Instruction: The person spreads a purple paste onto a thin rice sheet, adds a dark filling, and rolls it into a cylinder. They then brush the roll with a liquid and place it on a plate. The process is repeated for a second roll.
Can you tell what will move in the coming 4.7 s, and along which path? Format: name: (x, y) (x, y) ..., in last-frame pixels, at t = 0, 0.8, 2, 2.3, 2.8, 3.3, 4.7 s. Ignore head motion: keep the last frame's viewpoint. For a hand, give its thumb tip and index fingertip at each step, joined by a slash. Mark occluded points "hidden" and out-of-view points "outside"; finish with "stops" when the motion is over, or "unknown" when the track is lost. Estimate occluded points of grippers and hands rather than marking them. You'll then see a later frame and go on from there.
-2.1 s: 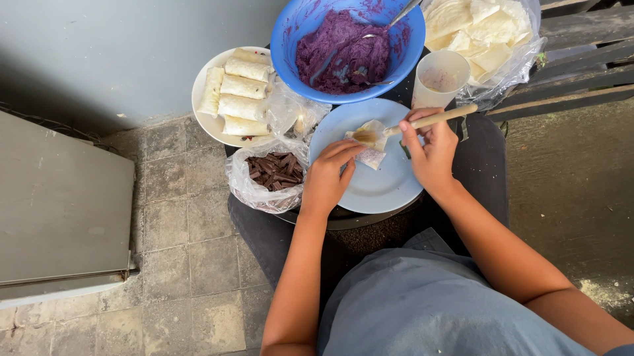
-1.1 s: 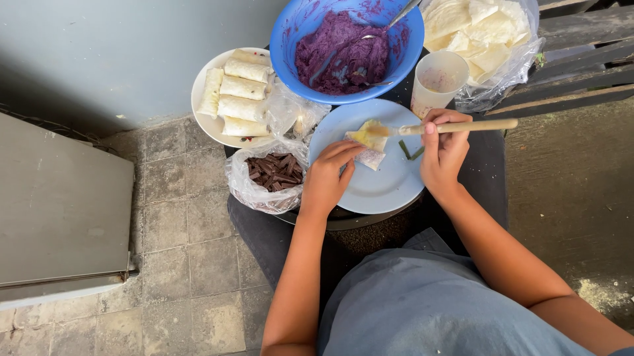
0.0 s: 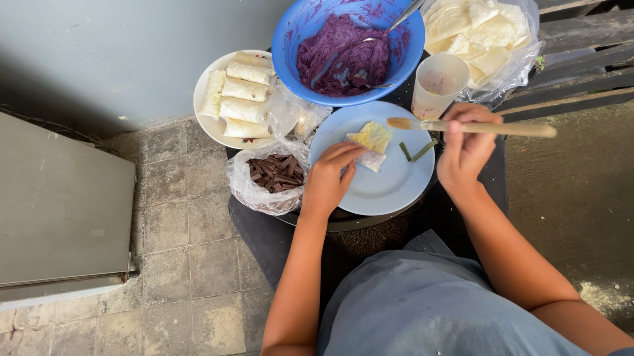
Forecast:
wooden-handled pastry brush: (472, 128) (457, 87) (462, 83) stops
filled white spring roll: (371, 146) (370, 147) (370, 137) (371, 133) stops
left hand: (351, 161)/(365, 150) (351, 163)/(365, 148) (356, 158)/(372, 141) (351, 155)/(368, 138) (341, 148)/(355, 136) stops
right hand: (456, 117)/(458, 121) (439, 90)/(461, 72) (384, 136)/(380, 130) (380, 134)/(368, 117) (380, 146)/(362, 127) (372, 152)/(358, 129) (380, 151)/(362, 129)

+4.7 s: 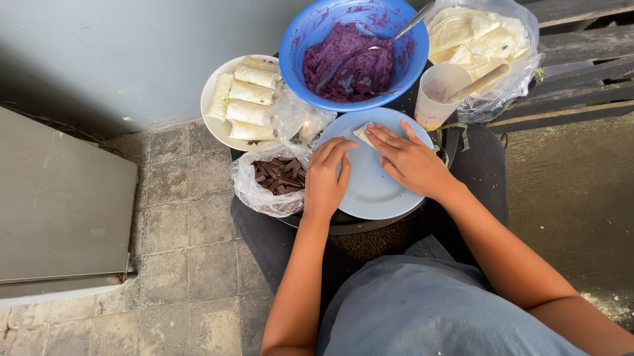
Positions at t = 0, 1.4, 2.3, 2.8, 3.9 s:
filled white spring roll: (371, 137) (370, 150) (366, 153) (343, 141) (230, 92)
left hand: (343, 154)/(357, 145) (344, 151)/(351, 139) (357, 161)/(357, 141) (338, 146)/(329, 136) (223, 106)/(210, 96)
right hand: (382, 157)/(365, 135) (373, 163)/(370, 144) (376, 136)/(363, 136) (359, 141)/(352, 130) (259, 90)/(246, 82)

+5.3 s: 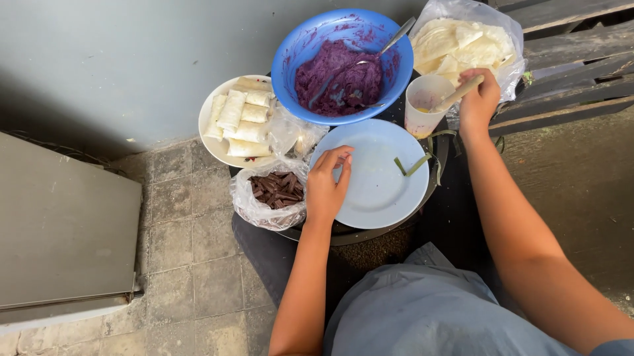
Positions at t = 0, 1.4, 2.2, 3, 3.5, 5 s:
thin round rice sheet: hidden (491, 122) (355, 168) (384, 174) (366, 173) (371, 172)
metal spoon: (367, 106) (367, 106) (367, 106) (367, 106) (367, 106) (346, 74)
left hand: (348, 159)/(351, 150) (346, 157)/(349, 143) (326, 154)/(324, 134) (359, 177)/(346, 142) (326, 157)/(324, 141) (335, 151)/(318, 123)
right hand: (474, 74)/(463, 76) (515, 97)/(523, 91) (370, 196)/(363, 144) (398, 138)/(391, 138) (396, 137)/(393, 124) (347, 66)/(337, 71)

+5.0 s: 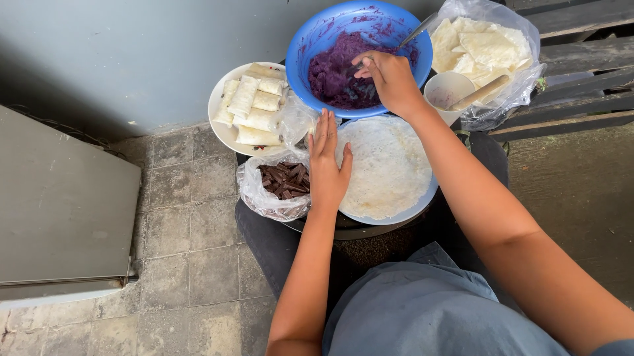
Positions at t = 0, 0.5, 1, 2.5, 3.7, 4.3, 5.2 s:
metal spoon: (361, 67) (369, 84) (402, 120) (407, 165) (424, 169) (409, 174) (441, 165)
dollop of purple paste: hidden (337, 89) (364, 136) (376, 180) (383, 177) (377, 179) (377, 179)
left hand: (346, 143)/(332, 114) (344, 144)/(328, 115) (332, 149)/(333, 125) (351, 160)/(360, 148) (350, 161)/(359, 146) stops
right hand: (366, 58)/(354, 63) (399, 65)/(384, 76) (461, 105)/(435, 110) (448, 138)/(441, 143) (475, 127)/(457, 146) (458, 142)/(444, 157) (492, 130)/(477, 148)

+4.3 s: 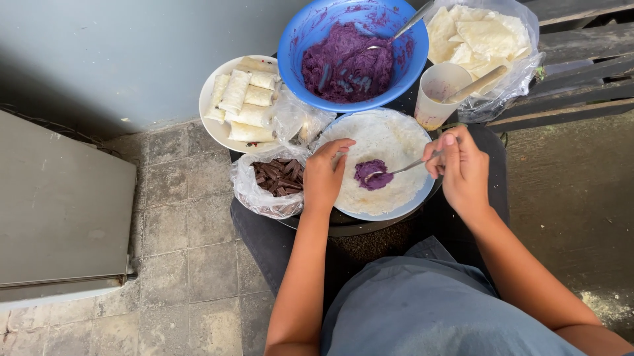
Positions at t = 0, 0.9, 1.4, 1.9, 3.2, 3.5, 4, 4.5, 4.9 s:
metal spoon: (404, 169) (436, 159) (405, 167) (417, 161) (397, 142) (398, 142) (413, 145) (415, 148) (409, 158)
left hand: (344, 156)/(353, 141) (340, 158)/(353, 143) (342, 155)/(350, 140) (343, 156)/(351, 141) (289, 101)/(255, 88) (321, 116)/(306, 92) (311, 121)/(301, 96) (294, 116)/(253, 99) (300, 117)/(261, 102)
right hand: (454, 136)/(439, 151) (488, 123)/(473, 142) (451, 137)/(439, 152) (468, 129)/(453, 144) (453, 118)/(438, 130) (456, 117)/(438, 123) (476, 120)/(450, 124) (482, 126)/(457, 128) (462, 126)/(444, 136)

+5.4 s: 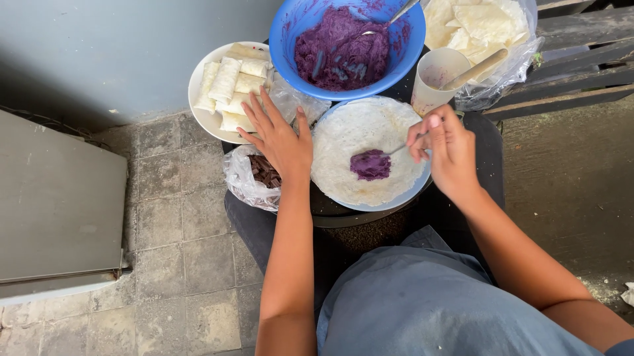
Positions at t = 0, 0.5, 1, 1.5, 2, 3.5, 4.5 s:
metal spoon: (400, 148) (398, 145) (419, 150) (419, 154) (428, 149) (415, 150) (401, 151)
left hand: (297, 109)/(261, 89) (340, 133)/(304, 80) (336, 135)/(303, 79) stops
right hand: (439, 118)/(424, 133) (439, 117)/(424, 131) (471, 119)/(447, 131) (468, 114)/(447, 131) (484, 107)/(461, 126) (468, 113)/(448, 129) (440, 121)/(426, 137)

